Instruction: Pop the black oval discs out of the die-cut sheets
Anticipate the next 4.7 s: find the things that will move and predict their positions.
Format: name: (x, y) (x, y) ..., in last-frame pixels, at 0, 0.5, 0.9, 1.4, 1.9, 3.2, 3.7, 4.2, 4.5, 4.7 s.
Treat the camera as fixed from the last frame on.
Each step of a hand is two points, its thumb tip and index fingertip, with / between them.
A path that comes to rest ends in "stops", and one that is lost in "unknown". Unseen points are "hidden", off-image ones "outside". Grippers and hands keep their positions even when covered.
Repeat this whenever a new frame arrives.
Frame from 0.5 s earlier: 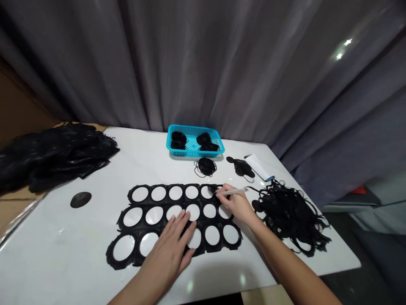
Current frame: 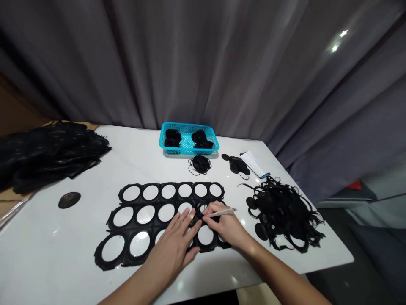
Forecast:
white pen-like craft knife: (219, 213) (217, 222) (221, 213) (223, 213) (223, 214) (262, 201) (263, 197) (240, 211) stops
bunch of black rubber rings: (202, 208) (202, 210) (202, 209) (203, 209) (202, 209) (241, 196) (244, 195) (227, 203) stops
left hand: (195, 243)/(204, 221) (195, 242)/(204, 221) (193, 243)/(204, 222) (193, 244)/(204, 222) (194, 244)/(204, 222) (216, 242)/(224, 223) (216, 242)/(227, 229) (212, 246)/(222, 230) stops
right hand: (206, 216)/(207, 220) (204, 219)/(202, 223) (205, 216)/(208, 221) (205, 216)/(208, 221) (205, 217)/(208, 222) (246, 195)/(250, 194) (249, 194)/(254, 197) (224, 213)/(229, 218) stops

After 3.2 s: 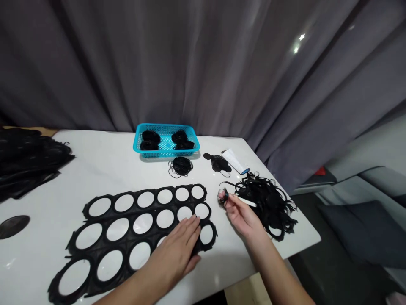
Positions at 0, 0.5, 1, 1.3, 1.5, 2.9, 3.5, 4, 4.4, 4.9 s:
white pen-like craft knife: (242, 200) (242, 196) (222, 213) (221, 215) (221, 215) (207, 212) (203, 228) (205, 251) (200, 243) (200, 220)
bunch of black rubber rings: (223, 197) (225, 196) (208, 206) (207, 206) (207, 206) (178, 226) (170, 236) (160, 256) (156, 253) (166, 222)
left hand: (198, 249)/(206, 228) (198, 249)/(209, 234) (195, 254)/(205, 236) (196, 255)/(206, 236) (196, 254)/(207, 236) (176, 229)/(179, 202) (155, 235)/(166, 210) (148, 237)/(158, 219) (146, 228)/(155, 217) (127, 211)/(151, 193)
right hand: (227, 195)/(231, 194) (229, 195)/(234, 196) (206, 218)/(211, 222) (205, 218)/(209, 223) (205, 218)/(209, 222) (191, 227)/(199, 220) (191, 244)/(195, 236) (176, 290)/(185, 274) (178, 269)/(184, 261) (192, 221)/(191, 215)

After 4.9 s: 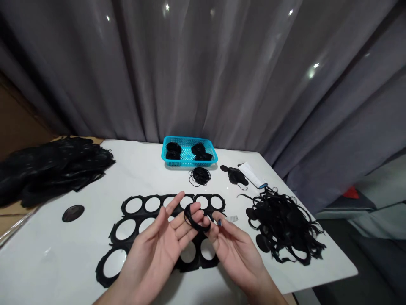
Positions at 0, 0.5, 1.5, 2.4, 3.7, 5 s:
white pen-like craft knife: (227, 220) (226, 217) (257, 211) (252, 255) (234, 257) (213, 257)
bunch of black rubber rings: (197, 218) (185, 194) (177, 148) hidden hidden hidden
bunch of black rubber rings: hidden hidden hidden hidden (212, 248) (190, 254)
left hand: (169, 204)/(183, 193) (184, 190)/(185, 180) (185, 153)/(184, 149) (217, 283)/(226, 256) (204, 293)/(214, 265) (185, 302)/(194, 271)
right hand: (221, 220)/(218, 216) (213, 217)/(214, 218) (240, 209)/(243, 216) (234, 252)/(239, 261) (218, 258)/(219, 266) (196, 264)/(198, 274)

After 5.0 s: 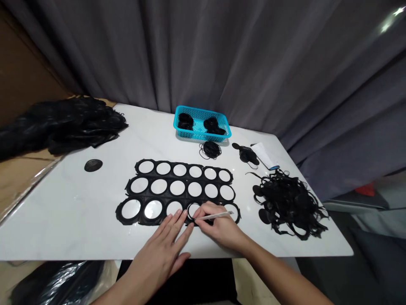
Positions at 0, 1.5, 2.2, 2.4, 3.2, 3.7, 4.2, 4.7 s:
white pen-like craft knife: (214, 216) (200, 193) (192, 220) (193, 219) (185, 252) (182, 192) (171, 214) (178, 183)
bunch of black rubber rings: (193, 211) (182, 199) (171, 215) (172, 214) (172, 214) (164, 198) (151, 216) (168, 174)
left hand: (186, 245)/(195, 224) (169, 251)/(176, 230) (164, 249)/(172, 229) (163, 248)/(172, 229) (162, 248)/(172, 230) (154, 251)/(157, 228) (146, 251)/(154, 230) (145, 249)/(154, 230)
right hand: (198, 219)/(200, 226) (186, 202)/(187, 206) (176, 224)/(177, 231) (175, 223)/(178, 230) (175, 231)/(169, 233) (167, 200)/(168, 205) (156, 222)/(155, 229) (171, 180)/(168, 184)

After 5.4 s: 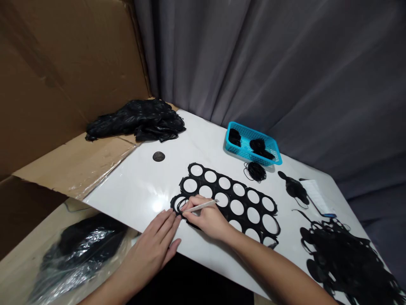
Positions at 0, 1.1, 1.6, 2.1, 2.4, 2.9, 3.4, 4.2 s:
white pen-like craft knife: (200, 207) (235, 171) (283, 191) (299, 197) (293, 197) (283, 195) (273, 156) (235, 130)
bunch of black rubber rings: (182, 205) (217, 171) (247, 198) (262, 198) (257, 195) (246, 196) (246, 160) (233, 132)
left hand: (178, 238)/(184, 218) (178, 231)/(185, 213) (241, 191)/(242, 181) (258, 194)/(255, 184) (257, 196)/(252, 181) (243, 183)/(236, 176) (188, 188)/(191, 181) (172, 179)/(173, 180)
right hand: (186, 212)/(186, 217) (217, 172)/(222, 178) (266, 192)/(267, 196) (285, 198)/(281, 197) (279, 202)/(278, 202) (273, 204)/(274, 205) (254, 155)/(260, 161) (229, 136)/(228, 137)

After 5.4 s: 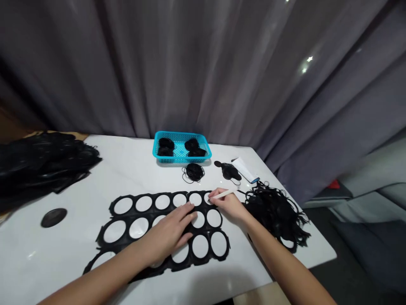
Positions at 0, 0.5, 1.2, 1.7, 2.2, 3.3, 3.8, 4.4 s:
white pen-like craft knife: (222, 195) (225, 193) (234, 175) (211, 194) (211, 201) (194, 199) (192, 206) (202, 174)
thin black rubber rings: hidden hidden (225, 180) (196, 198) (195, 199) (180, 203) (180, 203) (187, 178)
left hand: (190, 232)/(200, 216) (206, 229)/(212, 211) (206, 230)/(212, 211) (196, 230)/(197, 212) (196, 230)/(198, 212) (181, 235)/(182, 213) (181, 235)/(181, 215) (173, 235)/(172, 214)
right hand: (210, 199)/(212, 200) (213, 199)/(216, 200) (233, 177)/(230, 178) (199, 201)/(200, 203) (198, 205)/(199, 208) (181, 206)/(184, 209) (181, 210)/(180, 213) (192, 177)/(192, 181)

